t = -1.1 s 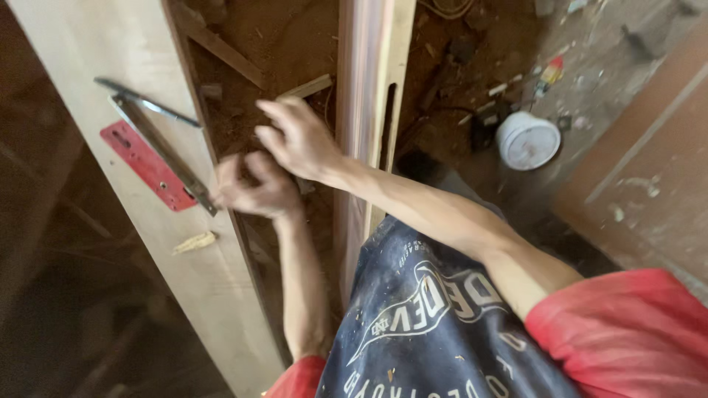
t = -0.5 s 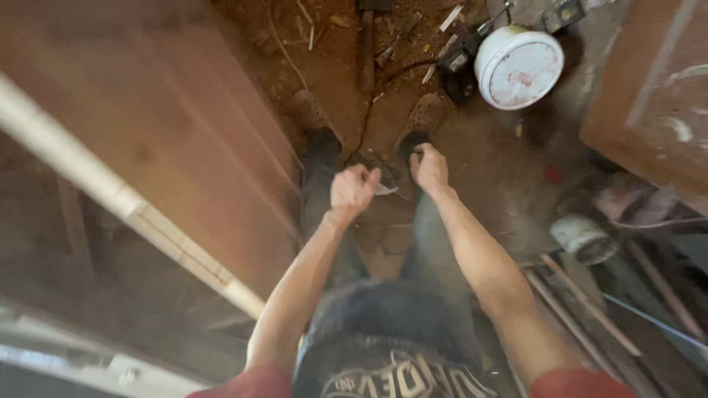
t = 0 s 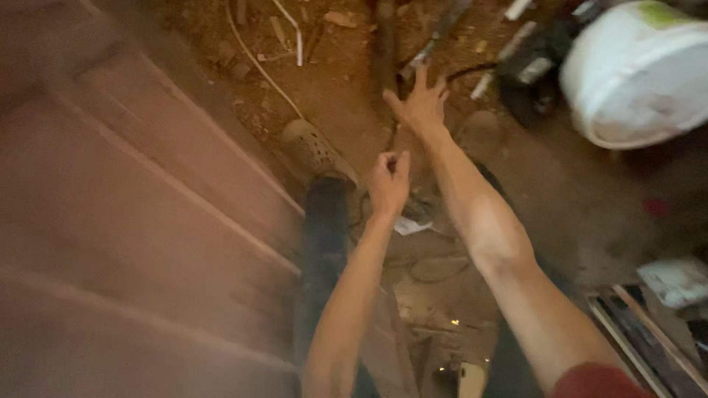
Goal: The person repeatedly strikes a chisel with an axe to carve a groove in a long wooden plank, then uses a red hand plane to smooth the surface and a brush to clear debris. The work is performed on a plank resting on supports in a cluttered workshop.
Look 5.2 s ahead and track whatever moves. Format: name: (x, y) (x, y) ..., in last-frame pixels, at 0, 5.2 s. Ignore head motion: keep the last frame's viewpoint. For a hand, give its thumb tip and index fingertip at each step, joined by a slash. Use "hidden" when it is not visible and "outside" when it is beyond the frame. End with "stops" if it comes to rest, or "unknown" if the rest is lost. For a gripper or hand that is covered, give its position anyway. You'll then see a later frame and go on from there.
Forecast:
axe with wooden handle: (385, 39) outside
wood-handled chisel: (434, 42) (165, 343)
left hand: (405, 155)/(401, 160) outside
right hand: (389, 98)/(422, 65) outside

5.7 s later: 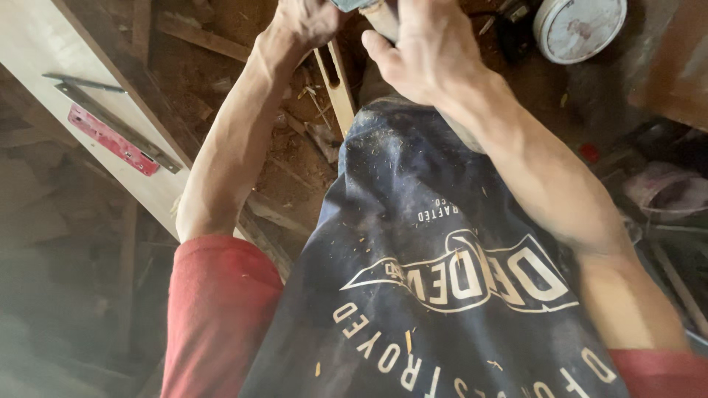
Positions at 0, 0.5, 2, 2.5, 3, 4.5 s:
axe with wooden handle: (404, 39) (409, 30) (458, 15) (355, 36) (382, 38) hidden
wood-handled chisel: hidden hidden hidden (305, 2) hidden (328, 68)
right hand: (370, 35)/outside (372, 25)/outside (425, 8)/outside (353, 40)/(356, 8) (370, 55)/(386, 30) (371, 96)/(375, 84)

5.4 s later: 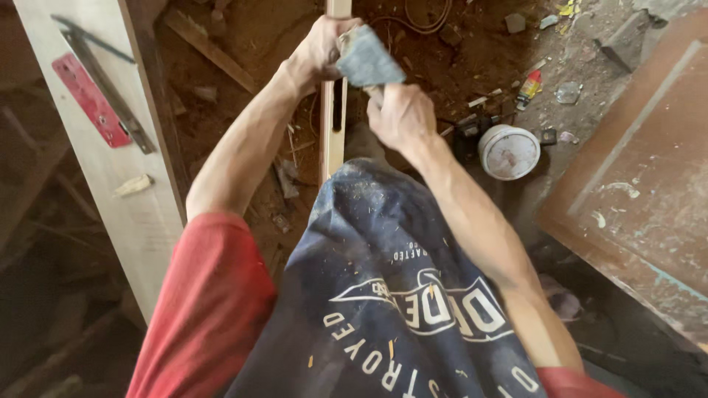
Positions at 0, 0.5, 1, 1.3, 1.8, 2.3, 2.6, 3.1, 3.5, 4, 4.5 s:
axe with wooden handle: hidden (457, 136) (425, 184) (434, 168) (451, 129) (424, 122) (410, 94) (413, 78) (417, 50) hidden hidden
wood-handled chisel: (345, 44) (405, 81) (415, 174) (415, 160) hidden hidden hidden hidden hidden hidden hidden
red mortise lock: (96, 97) (96, 97) (96, 97) (96, 97) (96, 97) (96, 97) (96, 97) (96, 97) (96, 97) (114, 107) (130, 116)
dark marking pen: (94, 39) (94, 39) (94, 39) (94, 39) (94, 39) (94, 39) hidden hidden hidden hidden (87, 72)
left hand: (361, 57)/(358, 42) (429, 83)/(423, 63) (411, 186)/(420, 151) (417, 167)/(410, 166) (425, 132)/(418, 135) (356, 81)/(318, 63) (324, 85)/(325, 80) (339, 82)/(329, 88) (342, 81)/(332, 84) unknown
right hand: (381, 105)/(386, 105) (454, 118)/(439, 118) (429, 168)/(421, 167) (428, 156)/(426, 157) (440, 122)/(440, 123) (414, 119)/(414, 124) (402, 93)/(406, 88) (403, 82)/(401, 74) (412, 53)/(421, 32) unknown

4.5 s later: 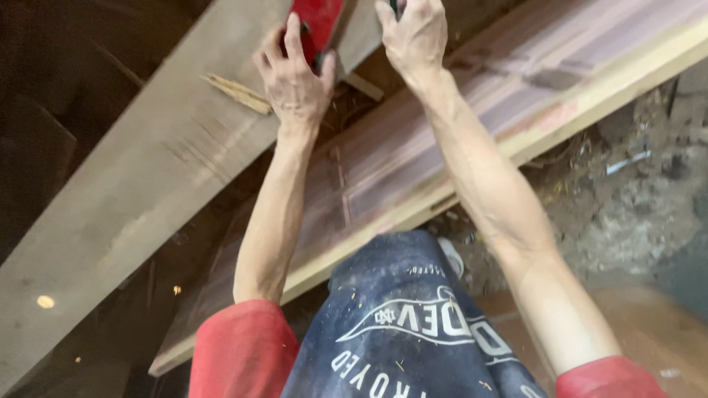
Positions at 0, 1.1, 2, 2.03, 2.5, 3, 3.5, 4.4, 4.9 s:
red mortise lock: (316, 22) (490, 205) (476, 188) (475, 187) (472, 179) (470, 172) (473, 178) (311, 36) outside
dark marking pen: (395, 7) hidden (505, 192) (504, 192) (548, 200) (508, 185) (471, 171) (380, 14) outside
left hand: (329, 55)/(289, 18) (417, 197)/(413, 185) (428, 219)/(422, 213) (428, 218)/(421, 212) (421, 209)/(405, 196) (419, 204)/(407, 191) (417, 213)/(419, 192) (313, 63)/(291, 38) (362, 96)/(338, 89)
right hand: outside (485, 201)/(485, 200) (472, 175)/(473, 191) (472, 174)/(472, 191) (532, 182)/(520, 187) (515, 143)/(507, 145) (456, 171)/(463, 180) (366, 22)/(371, 23) (371, 52)/(404, 22)

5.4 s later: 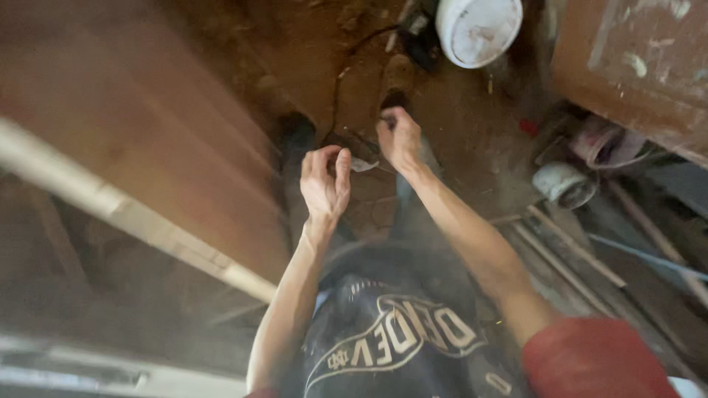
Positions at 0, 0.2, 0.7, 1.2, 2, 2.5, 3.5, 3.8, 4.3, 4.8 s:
axe with wooden handle: hidden hidden outside outside (355, 63) (340, 126) (363, 130) (359, 130) (361, 123) (362, 132)
left hand: (342, 153)/(336, 152) (385, 110)/(379, 115) (367, 71)/(361, 79) (318, 82)/(315, 87) (322, 108)/(319, 109) (313, 109)/(312, 108) (342, 115)/(345, 120) (336, 112)/(338, 117) (340, 123)/(339, 125) (328, 110)/(329, 113)
right hand: (381, 120)/(382, 113) (417, 118)/(419, 115) (368, 52)/(374, 36) (282, 40)/(292, 20) (353, 111)/(351, 92) (326, 119)/(327, 126) (344, 136)/(357, 133) (348, 142)/(359, 136) (347, 126)/(356, 119) (361, 147)/(365, 139)

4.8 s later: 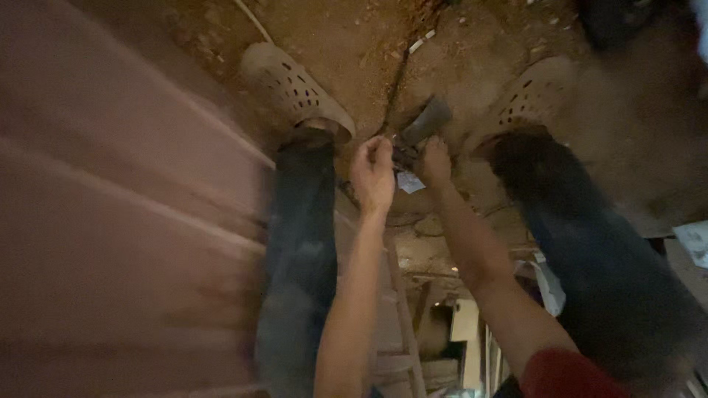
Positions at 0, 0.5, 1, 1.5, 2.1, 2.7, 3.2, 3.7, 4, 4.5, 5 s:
axe with wooden handle: (429, 138) (441, 148) outside hidden hidden hidden hidden hidden outside hidden hidden
wood-handled chisel: (403, 157) (391, 180) outside hidden outside outside hidden outside outside outside hidden
left hand: (385, 142)/(384, 140) (386, 187)/(383, 166) outside unknown
right hand: (422, 156)/(431, 144) (425, 152)/(428, 141) outside unknown

